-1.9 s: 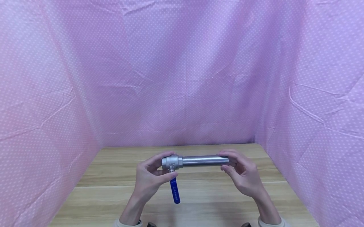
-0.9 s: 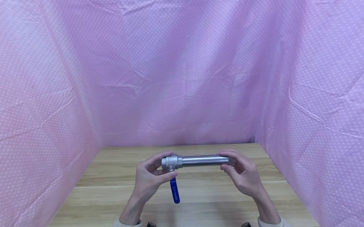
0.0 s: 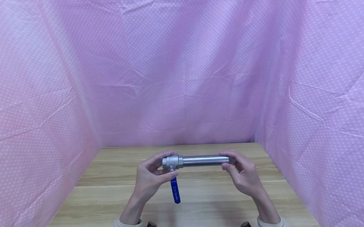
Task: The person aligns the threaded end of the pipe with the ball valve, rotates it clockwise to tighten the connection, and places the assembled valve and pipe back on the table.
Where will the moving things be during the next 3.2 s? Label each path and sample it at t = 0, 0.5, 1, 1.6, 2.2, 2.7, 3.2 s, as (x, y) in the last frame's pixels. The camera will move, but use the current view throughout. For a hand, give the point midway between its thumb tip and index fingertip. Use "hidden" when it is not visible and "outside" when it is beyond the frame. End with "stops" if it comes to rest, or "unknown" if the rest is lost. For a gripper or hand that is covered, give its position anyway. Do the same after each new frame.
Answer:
steel ball valve with blue handle: (172, 164) (172, 164) (173, 163) (175, 165) (176, 167) (176, 172) (176, 178)
threaded steel pipe: (205, 160) (206, 160) (205, 160) (204, 161) (202, 165) (200, 170) (199, 175)
left hand: (173, 165) (173, 165) (173, 164) (176, 166) (175, 167) (176, 173) (176, 179)
right hand: (221, 162) (221, 162) (219, 162) (216, 162) (212, 167) (211, 172) (210, 179)

